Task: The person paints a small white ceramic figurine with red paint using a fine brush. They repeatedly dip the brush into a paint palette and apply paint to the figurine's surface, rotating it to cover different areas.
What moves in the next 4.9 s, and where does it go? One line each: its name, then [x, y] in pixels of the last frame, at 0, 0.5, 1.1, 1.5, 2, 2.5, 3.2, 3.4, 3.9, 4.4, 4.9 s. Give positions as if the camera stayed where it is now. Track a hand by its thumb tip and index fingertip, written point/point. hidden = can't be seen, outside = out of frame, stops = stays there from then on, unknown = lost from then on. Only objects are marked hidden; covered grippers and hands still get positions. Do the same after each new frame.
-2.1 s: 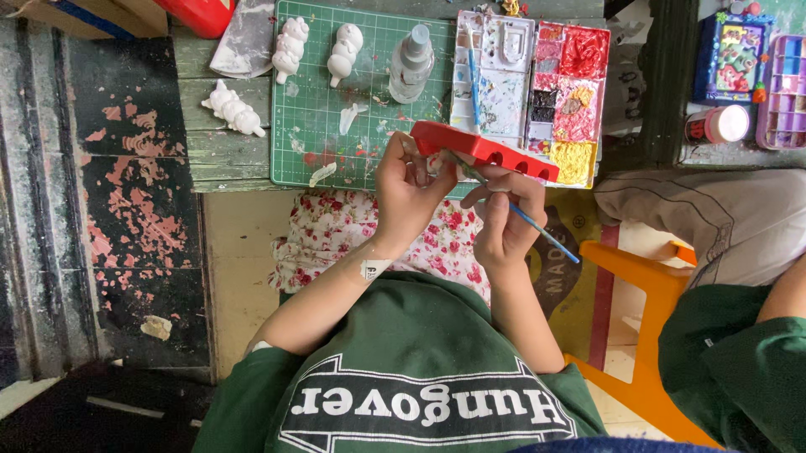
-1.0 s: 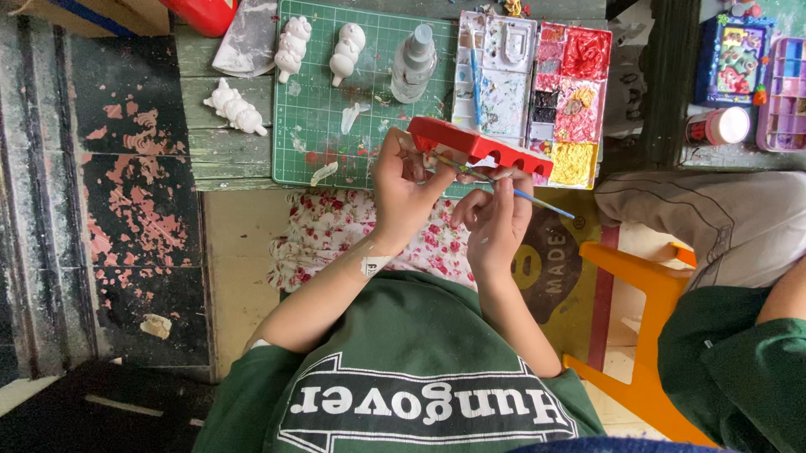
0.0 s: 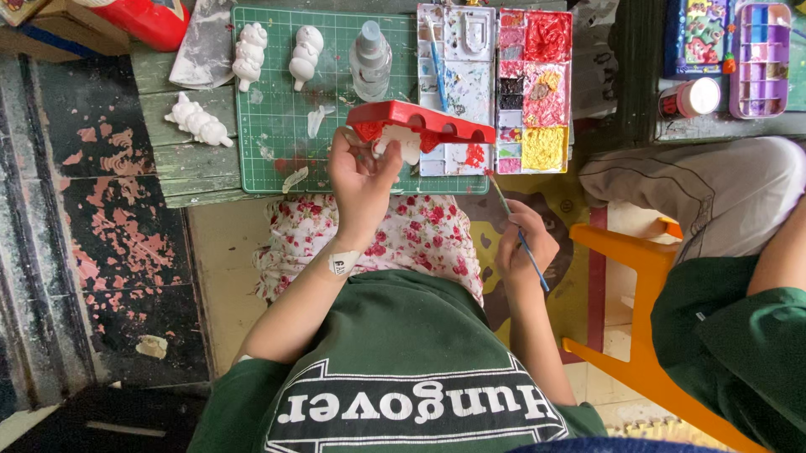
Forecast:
red and white ceramic figurine: [416, 128] [417, 129] [426, 130] [430, 130] [438, 137] [439, 138] [439, 139] [436, 139] [435, 138] [398, 131] [390, 127]
fine paintbrush with dark blue handle: [518, 230] [549, 216] [576, 223] [486, 211] [479, 198] [477, 201] [471, 196] [473, 193] [467, 185] [559, 206] [530, 224]
left hand: [398, 147]/[375, 146] [400, 148]/[377, 143] [406, 150]/[381, 149] [411, 155]/[387, 151] [417, 157]/[389, 157] [418, 157]/[386, 156] [418, 163]/[387, 157] [416, 159]/[386, 156] [417, 159]/[386, 154] [380, 150]/[361, 148] [372, 149]/[350, 140]
right hand: [516, 220]/[517, 217] [554, 212]/[549, 209] [584, 220]/[579, 215] [478, 202]/[485, 193] [461, 183]/[458, 175] [462, 184]/[459, 177] [455, 181]/[451, 173] [457, 181]/[453, 171] [456, 176]/[451, 168] [555, 200]/[551, 193] [523, 214]/[524, 210]

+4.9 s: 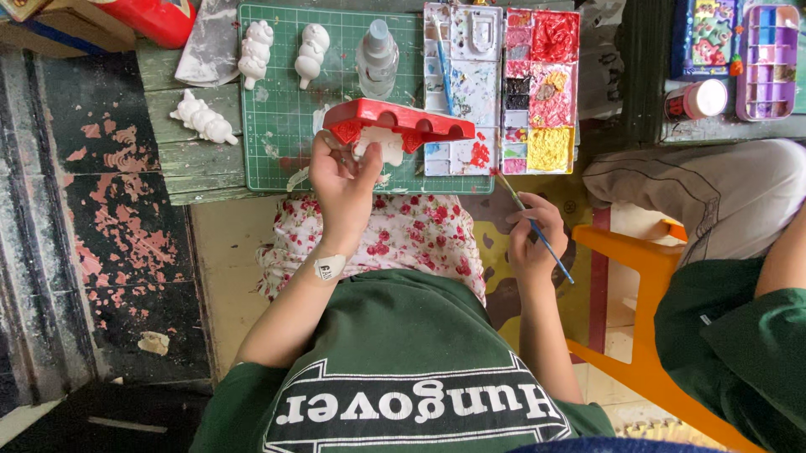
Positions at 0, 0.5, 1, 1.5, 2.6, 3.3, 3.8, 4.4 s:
red and white ceramic figurine: [394, 126] [392, 121] [396, 121] [421, 131] [425, 131] [431, 137] [439, 141] [433, 131]
fine paintbrush with dark blue handle: [534, 225] [552, 231] [552, 212] [505, 227] [534, 206] [465, 205] [466, 204] [561, 216]
left hand: [376, 148]/[354, 138] [375, 142]/[356, 137] [377, 145]/[356, 134] [403, 153]/[378, 151] [405, 157]/[383, 153] [412, 154]/[383, 155] stops
right hand: [527, 215]/[528, 210] [542, 221]/[542, 218] [546, 203]/[548, 203] [498, 221]/[510, 213] [540, 197]/[537, 190] [445, 179]/[450, 172] [440, 172]/[446, 165] [572, 210]/[564, 203]

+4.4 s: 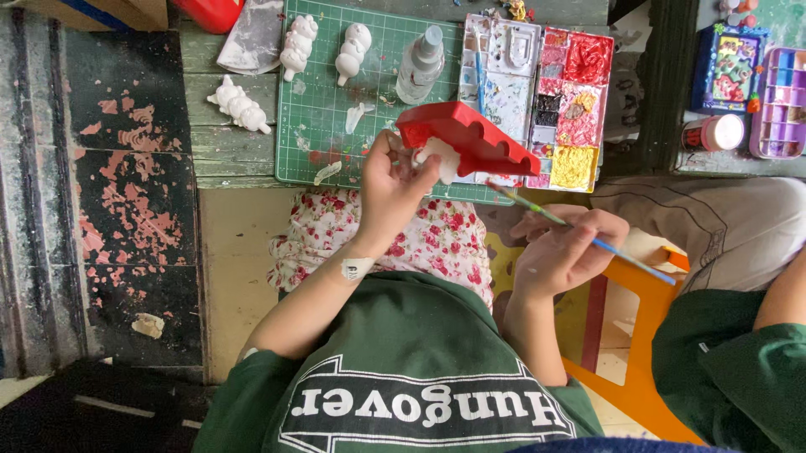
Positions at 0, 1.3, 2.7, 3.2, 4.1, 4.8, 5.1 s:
red and white ceramic figurine: [461, 138] [384, 169] [385, 172] [392, 169] [387, 168] stops
fine paintbrush with dark blue handle: [581, 233] [472, 172] [465, 166] [439, 146] [479, 146] [512, 184] [515, 183]
left hand: [438, 160]/[411, 154] [346, 162]/[349, 149] [348, 148]/[352, 144] [357, 149]/[361, 149] [353, 155]/[357, 143] [359, 154]/[346, 140] [363, 163]/[344, 149]
right hand: [594, 228]/[584, 220] [453, 168]/[454, 164] [441, 161]/[440, 158] [421, 142]/[428, 143] [462, 142]/[461, 142] [498, 178]/[500, 176] [498, 177]/[501, 174]

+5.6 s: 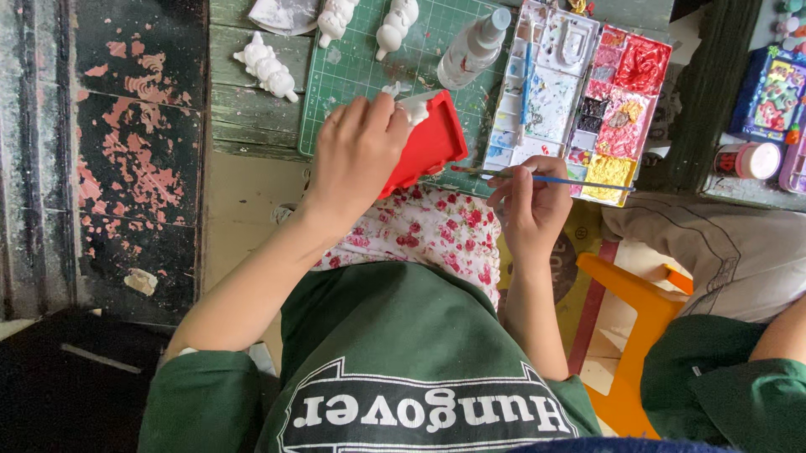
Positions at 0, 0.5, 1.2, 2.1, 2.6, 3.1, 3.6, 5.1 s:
red and white ceramic figurine: [423, 138] [434, 123] [434, 125] [429, 130] [430, 148] [417, 144] [403, 157] [399, 126]
fine paintbrush with dark blue handle: [540, 179] [514, 141] [509, 146] [498, 169] [490, 200] [529, 170] [530, 204] [498, 229]
left hand: [392, 126]/[390, 123] [407, 134]/[413, 118] [418, 138]/[419, 122] [385, 103]/[389, 103] [390, 118]/[395, 122] [366, 118]/[374, 126] [381, 133]/[368, 127] [345, 142]/[344, 140]
right hand: [519, 170]/[523, 168] [476, 136]/[481, 138] [475, 140]/[479, 141] [479, 158]/[487, 157] [470, 185]/[472, 184] [510, 161]/[506, 159] [517, 195]/[520, 193] [469, 217]/[477, 214]

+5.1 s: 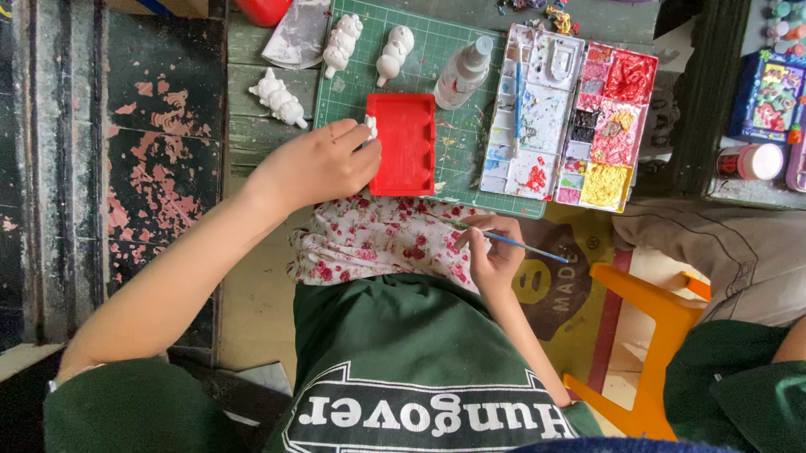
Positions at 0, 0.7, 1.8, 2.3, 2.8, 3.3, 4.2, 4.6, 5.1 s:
fine paintbrush with dark blue handle: [504, 239] [586, 236] [489, 262] [694, 93] [692, 71] [690, 56] [709, 84] [692, 82] [698, 96]
left hand: [352, 162]/[351, 160] [376, 195]/[378, 181] [393, 197]/[385, 185] [385, 196]/[373, 183] [377, 195]/[368, 180] stops
right hand: [474, 229]/[482, 225] [565, 226]/[573, 225] [469, 235]/[472, 233] [688, 69]/[696, 78] [669, 57]/[662, 64] [663, 37]/[661, 39] [693, 65]/[686, 74] [688, 48]/[672, 60] [682, 75]/[673, 82]

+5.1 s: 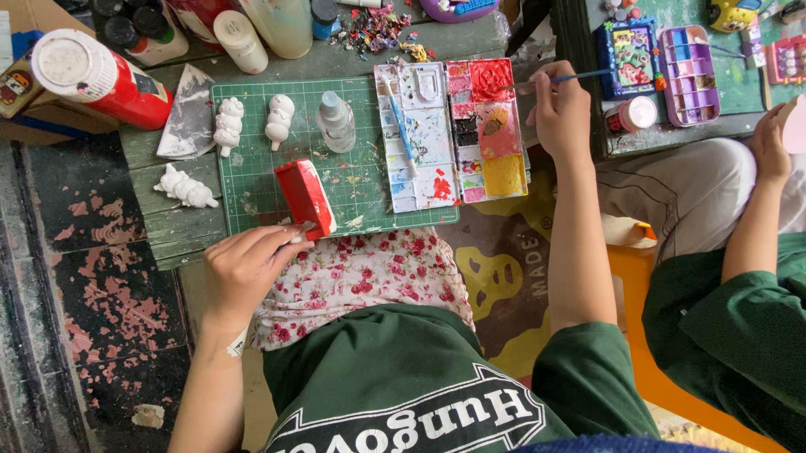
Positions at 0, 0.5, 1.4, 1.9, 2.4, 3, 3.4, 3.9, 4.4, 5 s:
red and white ceramic figurine: [305, 199] [306, 199] [318, 201] [326, 203] [330, 204] [331, 201] [332, 202] [335, 202] [332, 201] [336, 207]
fine paintbrush with dark blue handle: [557, 78] [543, 70] [531, 143] [429, 173] [442, 146] [439, 141] [445, 130] [450, 149] [440, 204] [444, 218]
left hand: [305, 243]/[290, 232] [307, 245]/[292, 234] [315, 245]/[301, 236] [318, 245]/[310, 237] [320, 248]/[313, 241] [323, 245]/[316, 237] [323, 246]/[318, 237] [325, 248]/[320, 237] [323, 246]/[314, 238] [320, 253]/[315, 244]
right hand: [537, 65]/[534, 72] [524, 64]/[530, 67] [531, 128]/[524, 136] [413, 176]/[409, 183] [428, 146]/[422, 155] [422, 143]/[417, 155] [430, 128]/[424, 141] [436, 141]/[427, 146] [425, 192]/[420, 190] [424, 205]/[416, 204]

